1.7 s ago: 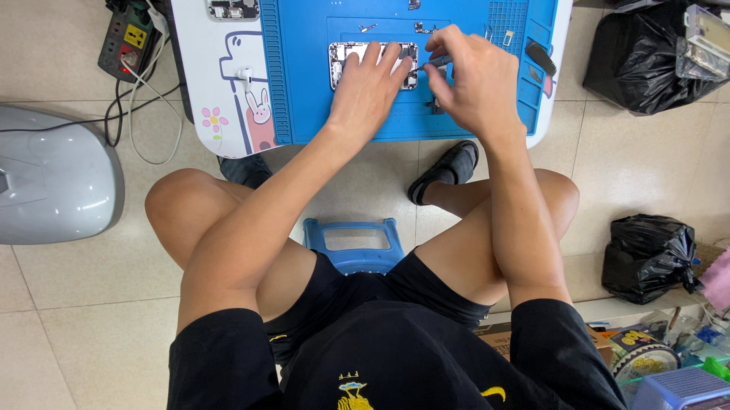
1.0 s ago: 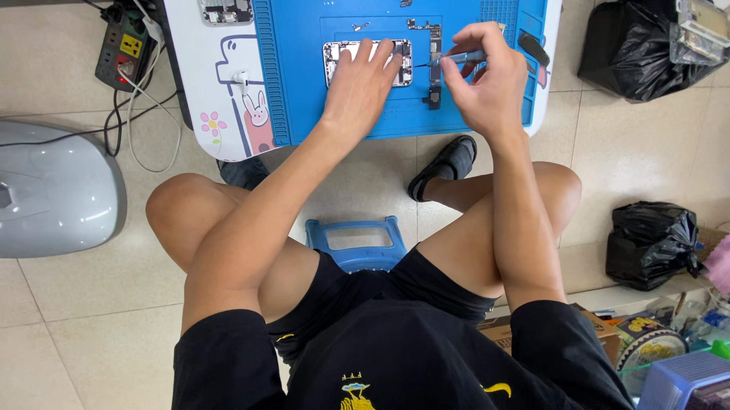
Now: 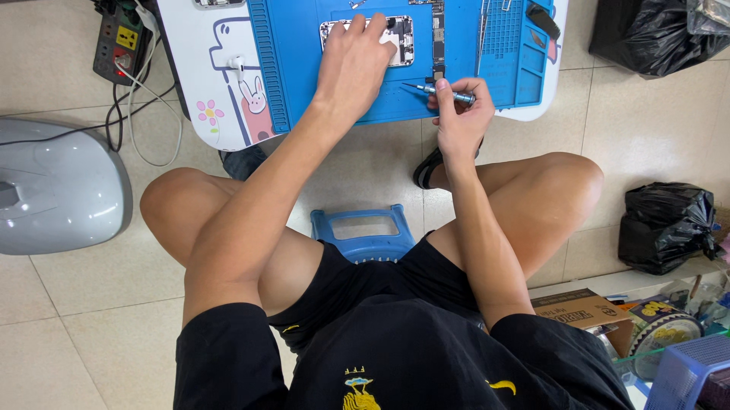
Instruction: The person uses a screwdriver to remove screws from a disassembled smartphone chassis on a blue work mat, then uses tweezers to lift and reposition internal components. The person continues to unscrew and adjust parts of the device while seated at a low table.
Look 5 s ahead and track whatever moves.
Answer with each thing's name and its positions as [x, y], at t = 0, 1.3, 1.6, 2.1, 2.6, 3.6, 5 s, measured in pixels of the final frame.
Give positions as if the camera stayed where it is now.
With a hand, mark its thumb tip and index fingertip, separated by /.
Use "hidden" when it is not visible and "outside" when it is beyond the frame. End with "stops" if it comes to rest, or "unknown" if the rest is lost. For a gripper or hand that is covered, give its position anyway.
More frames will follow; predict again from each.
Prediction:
blue and silver precision screwdriver: [445, 92] [442, 90] [443, 90] [443, 90] [444, 90] [444, 90] outside
left hand: [370, 57]/[381, 53] [381, 76]/[390, 82] [383, 75]/[390, 81] [382, 74]/[386, 84] [380, 74]/[385, 87] [383, 73]/[390, 76] [405, 51]/[400, 36]
right hand: [440, 79]/[448, 88] [436, 75]/[442, 85] [437, 74]/[442, 85] [437, 74]/[442, 85] [436, 74]/[442, 85] [439, 73]/[444, 86] outside

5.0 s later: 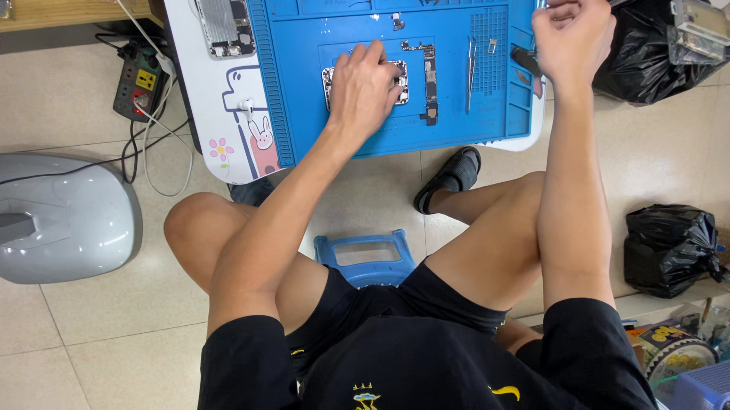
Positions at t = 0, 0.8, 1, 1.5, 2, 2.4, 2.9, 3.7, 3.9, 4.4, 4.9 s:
blue and silver precision screwdriver: [543, 9] [525, 12] [523, 17] [519, 31] stops
metal tweezers: [470, 73] [470, 73] [470, 73] [471, 69] [437, 64] stops
left hand: [399, 88]/[394, 75] [401, 89]/[393, 80] [401, 90]/[393, 79] [385, 110]/[380, 97] [391, 107]/[395, 79] stops
right hand: [546, 11]/[545, 13] [521, 16]/[525, 30] [522, 4]/[533, 26] [471, 66]/[477, 68] [445, 64]/[440, 60] [441, 58]/[437, 57] stops

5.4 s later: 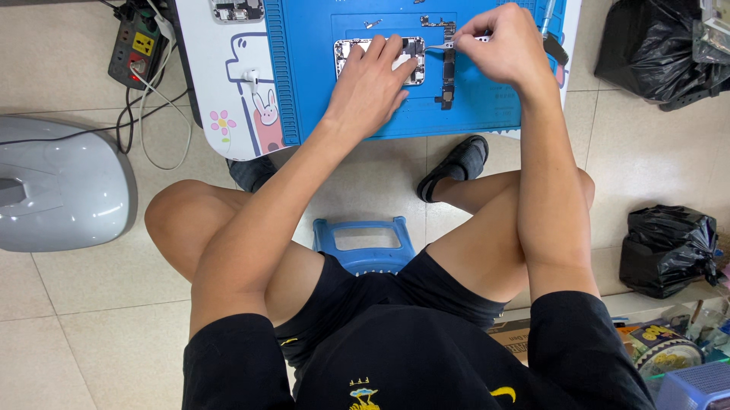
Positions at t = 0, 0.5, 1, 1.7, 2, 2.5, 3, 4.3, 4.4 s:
metal tweezers: [456, 43] [457, 43] [456, 44] [461, 48] [462, 50] [459, 51] [457, 52] [465, 83] [462, 82]
left hand: [404, 91]/[411, 56] [404, 91]/[411, 56] [403, 92]/[411, 55] [419, 64]/[415, 59] [414, 58]/[413, 52] [409, 66]/[408, 58] [413, 67]/[411, 57] [381, 80]/[382, 86] [378, 83]/[381, 89]
right hand: [463, 37]/[456, 42] [462, 38]/[457, 44] [460, 40]/[456, 44] [464, 44]/[458, 46] [463, 47]/[457, 48] [461, 47]/[454, 49] [461, 50]/[454, 52] [471, 83]/[464, 71] [466, 81]/[459, 74]

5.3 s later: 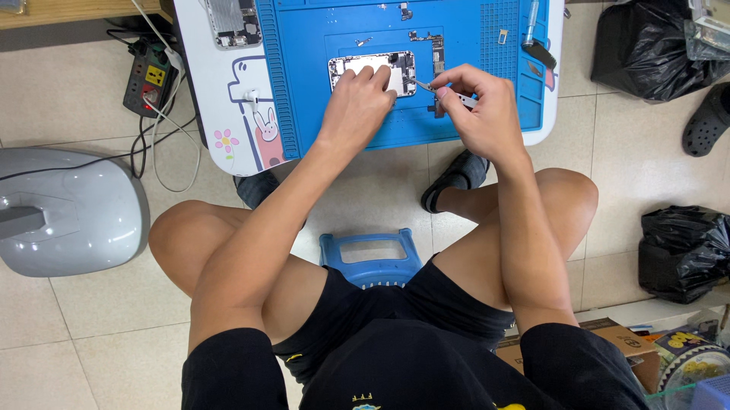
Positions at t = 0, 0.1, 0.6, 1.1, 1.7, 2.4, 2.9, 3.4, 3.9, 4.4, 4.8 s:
metal tweezers: [448, 95] [449, 93] [439, 86] [438, 88] [428, 92] [432, 91] [432, 91] [430, 95] stops
left hand: [376, 96]/[382, 99] [373, 97]/[380, 101] [376, 93]/[377, 99] [374, 98]/[380, 103] [377, 98]/[383, 101] [396, 97]/[391, 98] [394, 96]/[391, 97] stops
right hand: [440, 87]/[430, 87] [441, 87]/[431, 86] [435, 83]/[430, 84] [432, 83]/[432, 87] [418, 95]/[419, 88] [425, 95]/[425, 89] [424, 93]/[425, 87] [421, 100]/[422, 96] [417, 99]/[417, 97] stops

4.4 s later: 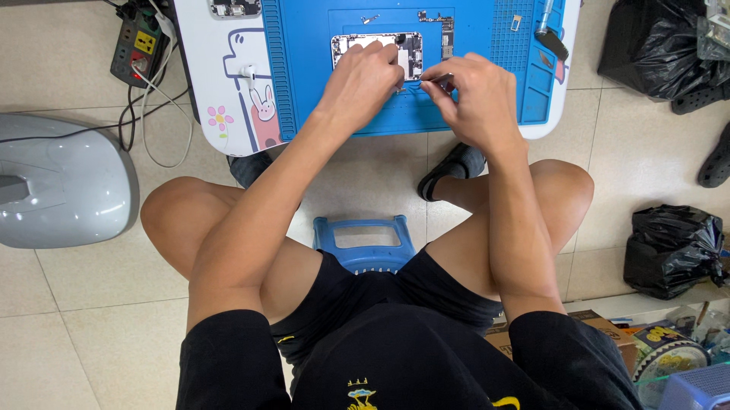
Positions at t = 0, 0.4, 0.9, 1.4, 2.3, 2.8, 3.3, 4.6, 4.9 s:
metal tweezers: [433, 79] [432, 81] [435, 81] [441, 78] [442, 78] [452, 77] [566, 31] outside outside
left hand: [392, 79]/[392, 84] [395, 79]/[393, 84] [403, 89]/[390, 84] [404, 81]/[393, 83] [394, 78]/[396, 85] [394, 69]/[390, 78] [277, 45]/[272, 45] [367, 69]/[364, 53] [375, 62]/[375, 44]
right hand: [425, 82]/[426, 81] [422, 85]/[423, 85] [423, 84]/[424, 84] [427, 83]/[427, 81] [427, 81]/[428, 81] [434, 73]/[434, 76] [538, 10]/outside outside outside

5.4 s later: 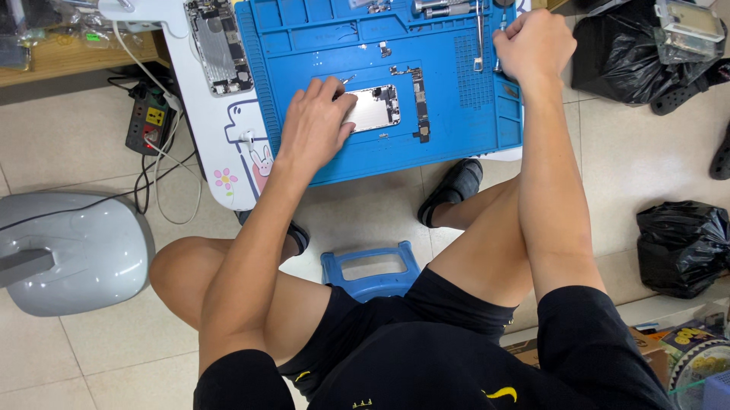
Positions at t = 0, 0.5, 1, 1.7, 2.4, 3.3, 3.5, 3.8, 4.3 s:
blue and silver precision screwdriver: [501, 46] [479, 48] [431, 67] [410, 89] [407, 95] [402, 101] [405, 103] [399, 101] [392, 105]
left hand: [351, 125]/[349, 102] [352, 131]/[351, 109] [366, 127]/[368, 94] [362, 117]/[374, 110] [363, 115]/[378, 106] stops
right hand: [499, 29]/[504, 40] [462, 40]/[464, 41] [415, 66]/[416, 74] [393, 94]/[401, 94] [390, 102]/[397, 101] [390, 99]/[407, 100] [398, 100]/[403, 100] [396, 103]/[401, 98] [396, 108]/[392, 101]

